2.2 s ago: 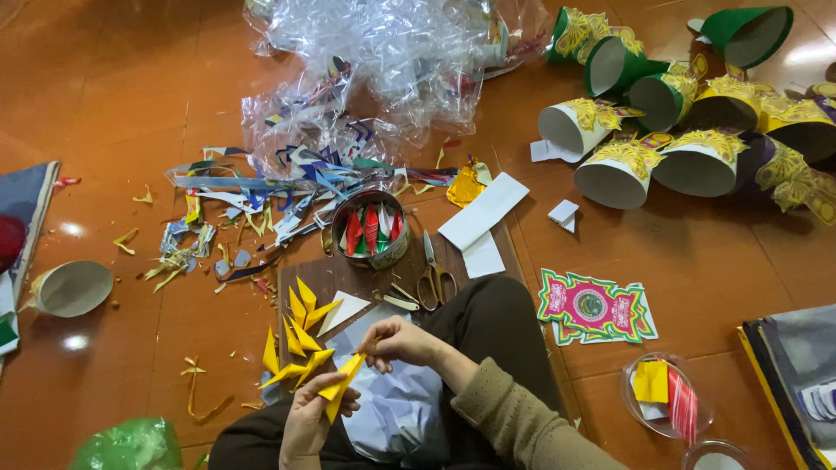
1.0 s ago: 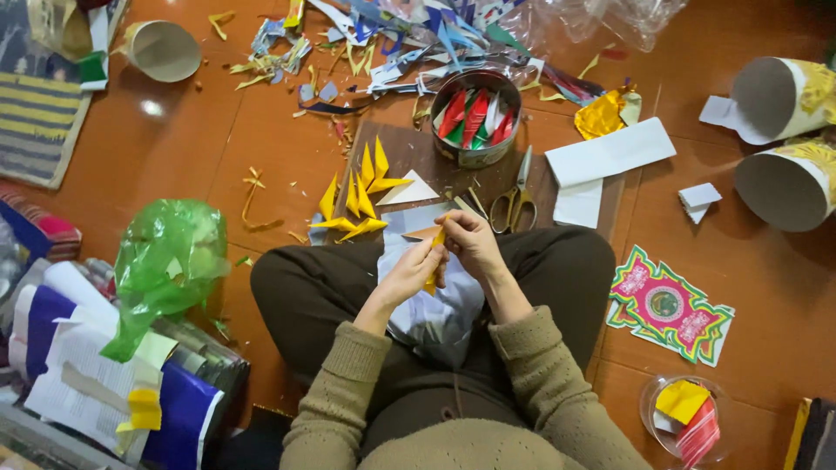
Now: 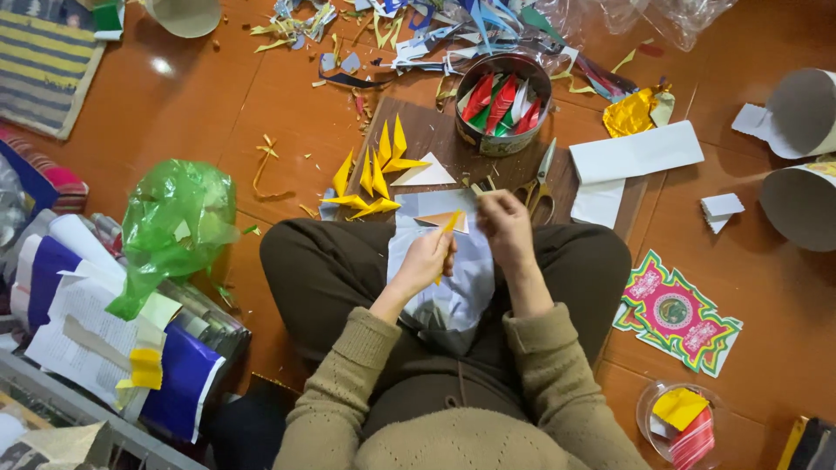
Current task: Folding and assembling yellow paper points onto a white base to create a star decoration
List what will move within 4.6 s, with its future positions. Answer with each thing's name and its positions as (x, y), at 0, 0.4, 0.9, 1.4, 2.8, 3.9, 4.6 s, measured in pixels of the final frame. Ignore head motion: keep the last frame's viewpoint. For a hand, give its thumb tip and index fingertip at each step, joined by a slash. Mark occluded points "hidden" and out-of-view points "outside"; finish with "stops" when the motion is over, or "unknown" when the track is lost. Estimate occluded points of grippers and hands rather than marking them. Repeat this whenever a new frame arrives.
yellow folded paper point: (447, 235) (441, 245) (456, 243) (448, 246) (407, 222) (416, 222) (440, 197)
left hand: (450, 234)/(457, 251) (446, 225)/(444, 222) (443, 248)/(446, 249) (451, 238)/(446, 228) (416, 214)/(411, 211) (413, 210)/(410, 200) (421, 215)/(421, 219)
right hand: (479, 198)/(479, 200) (446, 214)/(452, 220) (468, 204)/(471, 210) (455, 209)/(460, 215) (428, 234)/(420, 223) (429, 230)/(429, 226) (455, 210)/(456, 208)

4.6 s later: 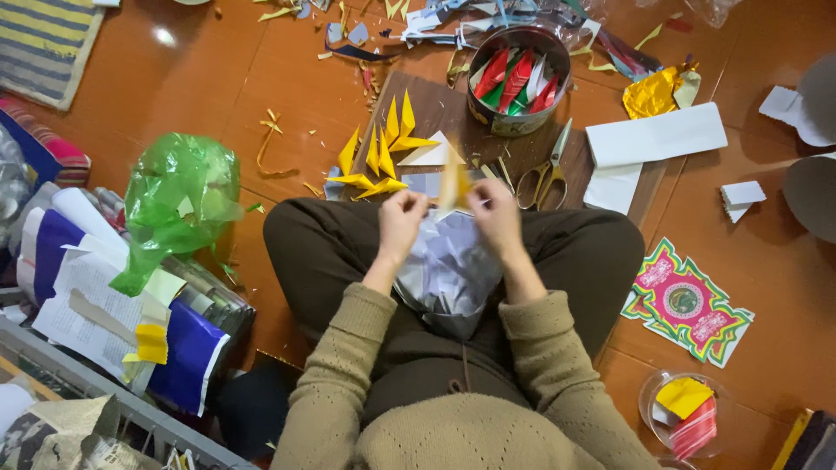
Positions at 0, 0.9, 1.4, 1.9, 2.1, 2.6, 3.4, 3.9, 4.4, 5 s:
yellow folded paper point: (452, 183) (499, 161) (488, 174) (510, 170) stops
yellow paper triangle with cream back: (450, 205) (450, 205) (450, 205) (452, 194) (446, 177) (450, 190) (436, 192) (449, 191) (450, 191) (457, 271)
left hand: (431, 200)/(432, 205) (446, 174)/(438, 180) (442, 193)/(450, 158) (444, 199)/(439, 200) (442, 186)/(433, 186) (440, 193)/(438, 194) (408, 174)/(413, 184) (431, 180)/(434, 178) (448, 183)/(452, 177) (413, 185)/(414, 179)
right hand: (468, 196)/(469, 194) (515, 177)/(518, 180) (506, 178)/(513, 167) (491, 182)/(493, 175) (469, 186)/(478, 167) (469, 198)/(465, 180) (478, 180)/(486, 171) (447, 201)/(455, 179) (443, 202)/(452, 175) (472, 255)/(469, 248)

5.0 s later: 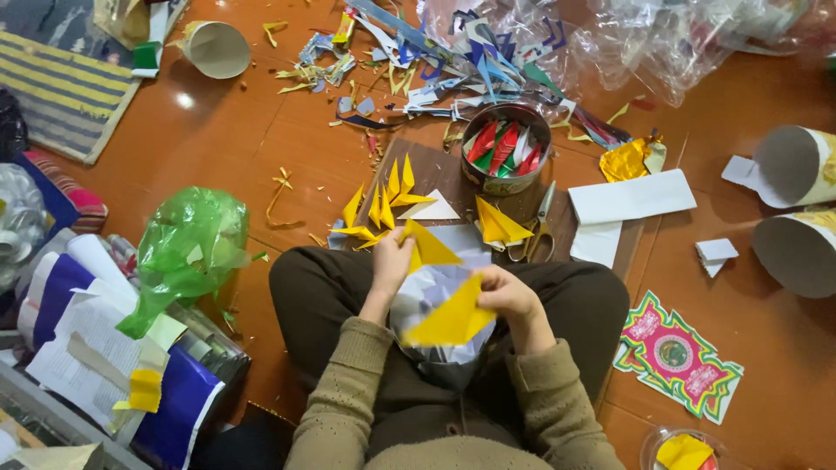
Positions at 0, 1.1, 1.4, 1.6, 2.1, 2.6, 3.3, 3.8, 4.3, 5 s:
yellow paper triangle with cream back: (452, 319) (428, 304) (434, 246) (435, 239) (434, 244) (432, 243) (433, 245) (433, 245) (435, 248) (429, 261)
left hand: (412, 237)/(413, 232) (449, 283)/(448, 279) (411, 232)/(428, 246) (413, 230)/(426, 238) (437, 247)/(434, 234) (427, 241)/(425, 235) (432, 244)/(429, 238) (433, 249)/(430, 240) (441, 247)/(437, 244) (391, 228)/(408, 208)
right hand: (466, 302)/(463, 295) (451, 278)/(446, 274) (465, 246)/(465, 247) (469, 243)/(470, 241) (465, 244)/(468, 243) (462, 247)/(464, 234) (468, 244)/(468, 238) (467, 244)/(468, 239) (466, 243)/(467, 239) (459, 250)/(460, 248)

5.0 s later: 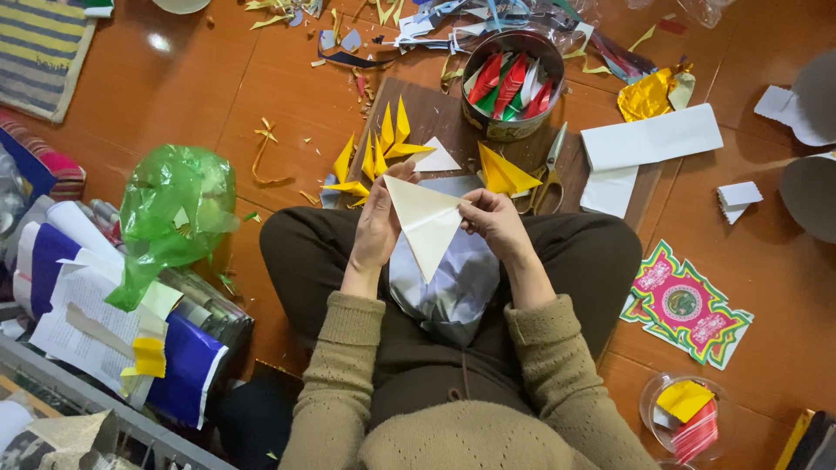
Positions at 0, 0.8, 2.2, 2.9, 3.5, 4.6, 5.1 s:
yellow paper triangle with cream back: (426, 219) (427, 214) (427, 249) (440, 246) (442, 246) (426, 227) (434, 235)
left hand: (382, 186)/(400, 162) (428, 214)/(423, 207) (438, 224)/(442, 221) (444, 217)/(448, 219) (443, 220)/(445, 221) (410, 224)/(424, 225) (444, 230)/(453, 231)
right hand: (459, 205)/(460, 202) (463, 209)/(463, 203) (460, 217)/(445, 219) (446, 201)/(454, 213) (446, 205)/(454, 214) (468, 213)/(463, 213) (461, 209)/(449, 188)

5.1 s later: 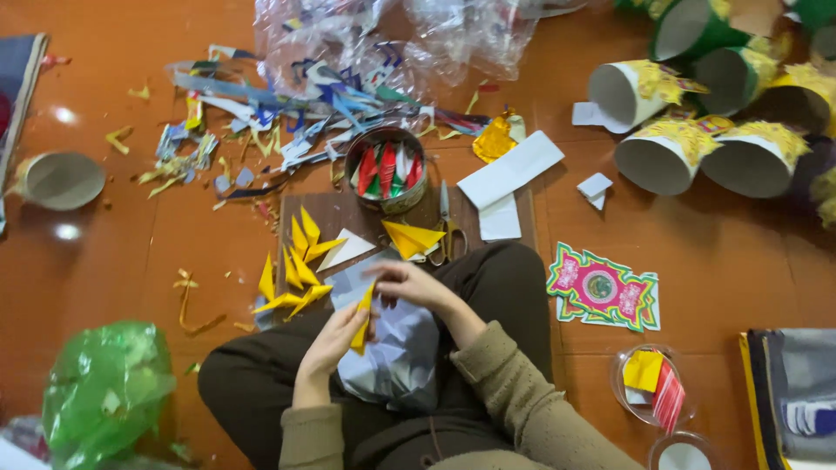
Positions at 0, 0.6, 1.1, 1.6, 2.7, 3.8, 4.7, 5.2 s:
yellow paper triangle with cream back: (363, 320) (373, 296) (376, 300) (380, 303) (339, 295) stops
left hand: (370, 312)/(381, 309) (378, 298)/(383, 310) (377, 295)/(391, 309) (379, 303)/(389, 315) (329, 288)/(330, 287) (329, 291)/(332, 290) (346, 289)/(335, 283) (343, 290)/(333, 286)
right hand: (378, 288)/(361, 274) (371, 272)/(372, 277) (373, 271)/(372, 276) (372, 281)/(378, 283) (365, 302)/(359, 298) (360, 299)/(360, 302) (363, 303)/(351, 287) (360, 298)/(350, 294)

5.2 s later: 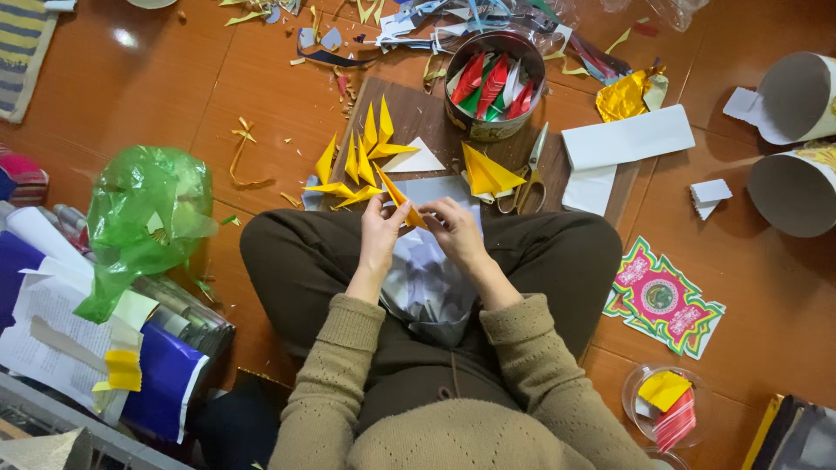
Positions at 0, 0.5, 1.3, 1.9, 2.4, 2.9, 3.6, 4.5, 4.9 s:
yellow paper triangle with cream back: (402, 202) (406, 202) (407, 203) (417, 199) (473, 163) (478, 177) (478, 173) (479, 181) (479, 181)
yellow paper triangle with white back: hidden hidden hidden hidden (398, 184) (457, 176) stops
white paper triangle: (417, 158) (417, 158) (417, 158) (417, 158) (417, 158) (417, 158) (428, 161) (427, 217) (427, 217)
left hand: (411, 201)/(399, 192) (414, 202)/(401, 192) (413, 201)/(402, 194) (405, 201)/(408, 204) (383, 202)/(382, 203) (443, 174)/(443, 180) (405, 173)/(410, 166) (414, 206)/(418, 203) (411, 208)/(404, 189)
right hand: (424, 215)/(417, 207) (421, 213)/(419, 212) (421, 213)/(420, 211) (424, 212)/(425, 208) (483, 187)/(483, 185) (487, 197)/(494, 183) (472, 193)/(473, 187) (427, 217)/(425, 214) (431, 215)/(426, 211)

